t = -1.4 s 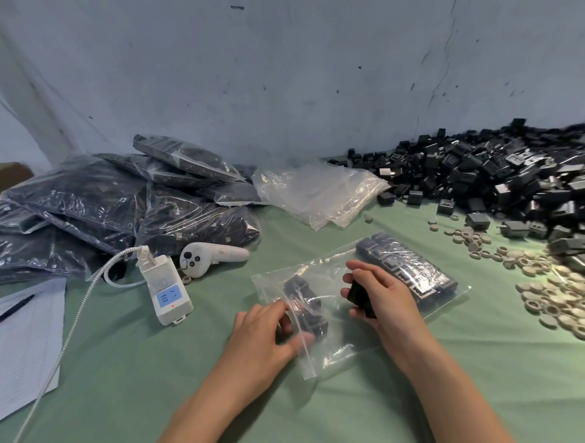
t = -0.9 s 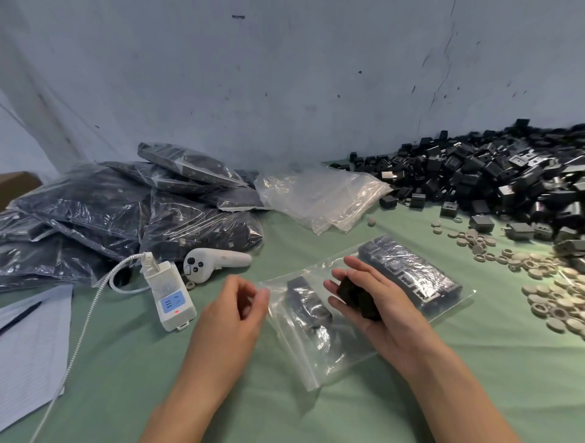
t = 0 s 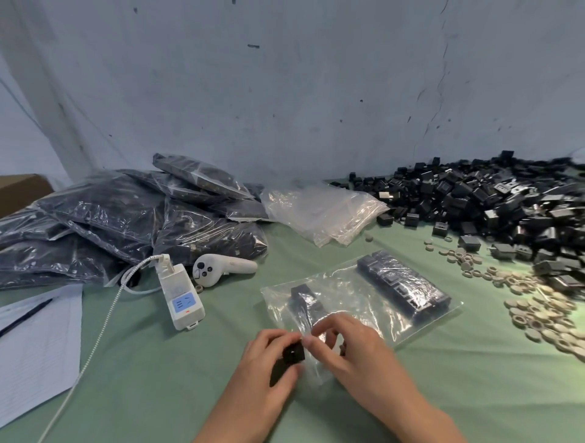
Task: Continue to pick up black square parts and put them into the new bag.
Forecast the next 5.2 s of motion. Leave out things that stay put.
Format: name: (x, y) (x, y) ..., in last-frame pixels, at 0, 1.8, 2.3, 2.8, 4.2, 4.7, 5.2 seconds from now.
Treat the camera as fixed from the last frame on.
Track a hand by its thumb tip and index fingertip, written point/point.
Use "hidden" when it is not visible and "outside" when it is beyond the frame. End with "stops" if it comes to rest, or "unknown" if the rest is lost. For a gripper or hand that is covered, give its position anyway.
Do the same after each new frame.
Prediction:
clear zip bag with black parts: (358, 309) hidden hidden (340, 321) (352, 314) (345, 320) (326, 327)
row of black square parts: (309, 306) hidden hidden (377, 293) hidden hidden hidden

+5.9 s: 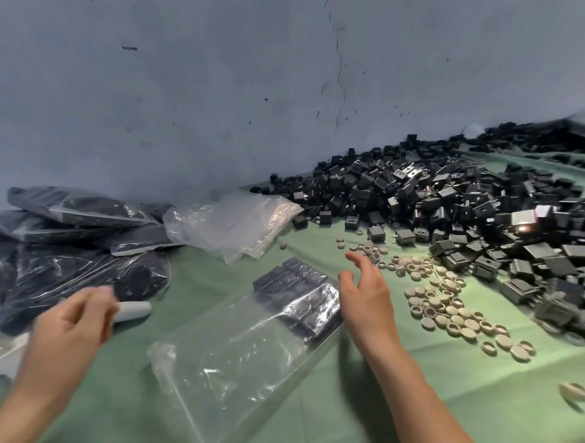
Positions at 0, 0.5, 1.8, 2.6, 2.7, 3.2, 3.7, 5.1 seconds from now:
clear zip bag with black parts: (251, 347) (251, 347) (251, 347) (251, 347) (251, 347) (267, 330) (270, 327) (266, 348)
handful of black square parts: hidden hidden (361, 215) (284, 268) (249, 274) (99, 398) (173, 378) (243, 376)
left hand: (113, 291)/(124, 316) (381, 238)/(368, 199) (372, 196)/(359, 197) (280, 235)/(290, 250) (242, 240)/(253, 252) (77, 361)/(110, 365) (161, 342)/(201, 338) (250, 324)/(256, 315)
right hand: (346, 271)/(344, 249) (398, 260)/(391, 248) (411, 243)/(403, 235) (315, 256)/(303, 255) (309, 265)/(300, 258) (163, 393)/(177, 374) (168, 363)/(175, 368) (300, 283)/(292, 271)

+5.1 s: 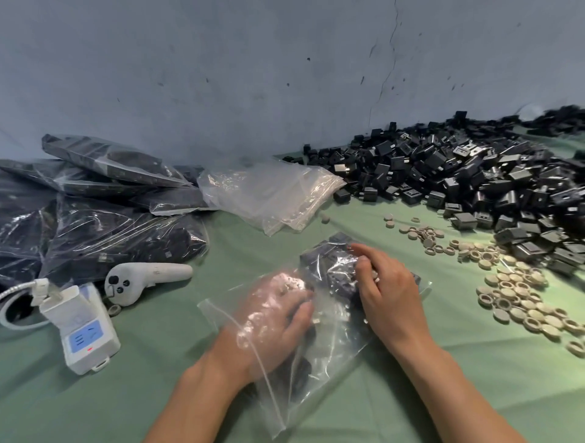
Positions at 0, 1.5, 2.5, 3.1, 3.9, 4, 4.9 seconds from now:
clear zip bag with black parts: (311, 324) (305, 330) stops
handful of black square parts: (300, 352) (297, 345) (297, 332) (302, 330) (305, 336) (304, 337) (299, 340)
left hand: (310, 299)/(310, 290) (311, 308)/(313, 284) (299, 309)/(310, 289) (325, 314)/(321, 288) (328, 316)/(335, 304) (322, 315)/(324, 318) (318, 326)/(306, 304)
right hand: (361, 260)/(350, 247) (371, 256)/(369, 240) (371, 257)/(368, 242) (370, 258)/(368, 242) (372, 257)/(373, 236) (372, 257)/(375, 235) (372, 259)/(370, 240)

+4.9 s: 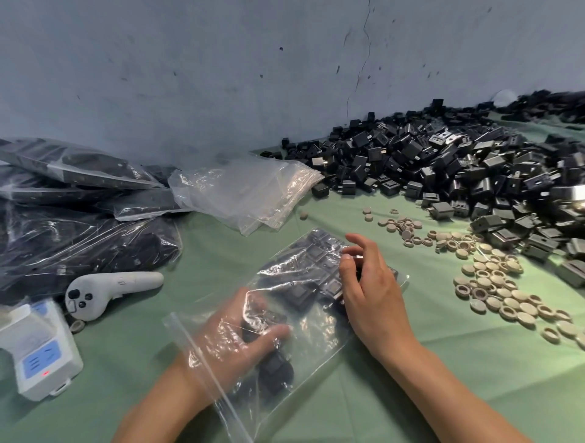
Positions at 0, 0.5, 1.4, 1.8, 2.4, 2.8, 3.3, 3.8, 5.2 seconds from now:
clear zip bag with black parts: (286, 327) (287, 326) (286, 328) (285, 327) (286, 327) (283, 326) (322, 274) (331, 274) (314, 271)
handful of black square parts: (271, 347) (275, 352) (288, 337) (271, 357) (311, 314) (313, 312) hidden hidden hidden
left hand: (291, 330)/(277, 307) (272, 337)/(276, 337) (305, 331)/(322, 303) (290, 369)/(298, 338) (329, 338)/(304, 332) (322, 343)/(314, 288) (370, 283)/(355, 237) (241, 300)/(264, 302) (467, 206)/(439, 182)
right hand: (346, 256)/(344, 236) (349, 255)/(341, 239) (351, 255)/(341, 240) (352, 255)/(341, 239) (361, 250)/(348, 237) (372, 259)/(364, 241) (398, 252)/(399, 232) (405, 261)/(409, 236) (474, 223)/(485, 217)

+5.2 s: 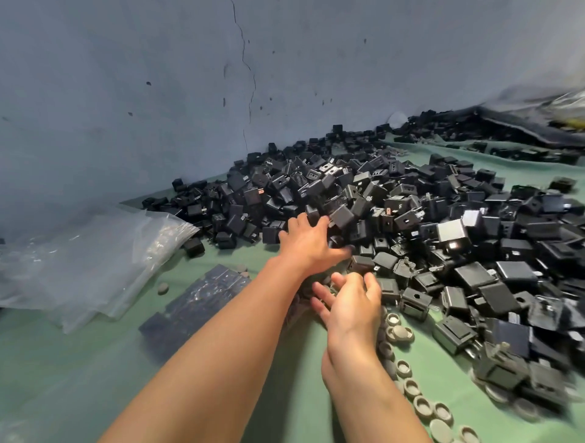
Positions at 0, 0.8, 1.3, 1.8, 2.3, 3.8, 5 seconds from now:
clear zip bag with black parts: (169, 352) (169, 352) (169, 352) (169, 352) (169, 352) (169, 352) (123, 409)
handful of black square parts: hidden (296, 232) (289, 298) (232, 362) (225, 367) (176, 405) (247, 355)
black square part: hidden hidden hidden (116, 402) (127, 392) outside hidden
black square part: hidden hidden hidden hidden hidden (159, 438) (233, 378)
black square part: hidden hidden hidden hidden hidden (153, 389) (230, 340)
left hand: (351, 249)/(325, 221) (315, 199)/(315, 223) (310, 303)/(280, 231) (154, 377)/(149, 329) (134, 393)/(125, 362) outside outside/(131, 392)
right hand: (346, 279)/(364, 264) (348, 266)/(355, 250) (319, 268)/(294, 253) (255, 338)/(232, 305) (261, 332)/(230, 315) (195, 354)/(178, 337) (273, 318)/(249, 302)

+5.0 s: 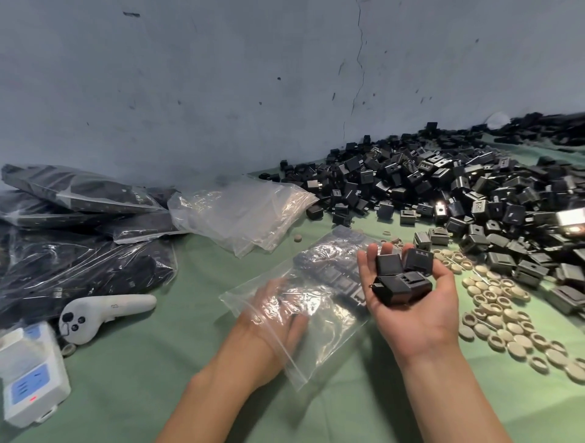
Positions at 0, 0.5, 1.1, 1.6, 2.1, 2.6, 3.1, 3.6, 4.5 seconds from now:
clear zip bag with black parts: (311, 297) (307, 304) (307, 304) (307, 304) (309, 296) (306, 300) (331, 277) (312, 297) (314, 294)
handful of black square parts: (402, 276) (374, 278) (363, 275) (371, 274) (373, 274) (363, 276) (321, 294) (397, 269) (393, 272)
black square part: (390, 290) (363, 296) (231, 350) (246, 344) hidden hidden hidden hidden hidden
black square part: (389, 265) (360, 268) (346, 273) (353, 272) (355, 272) (346, 275) (284, 304) (259, 341) (318, 313)
left hand: (304, 312)/(302, 294) (216, 319)/(239, 307) (216, 319)/(230, 329) (235, 354)/(245, 347) (300, 330)/(307, 314) (263, 325)/(285, 323) (299, 312)/(290, 287) (255, 334)/(261, 328) (305, 351)/(323, 318)
right hand: (426, 254)/(408, 240) (394, 249)/(376, 239) (377, 252)/(361, 247) (386, 251)/(366, 244) (386, 251)/(369, 244) (374, 253)/(356, 250) (323, 264)/(291, 269) (400, 242)/(371, 236) (394, 243)/(370, 243)

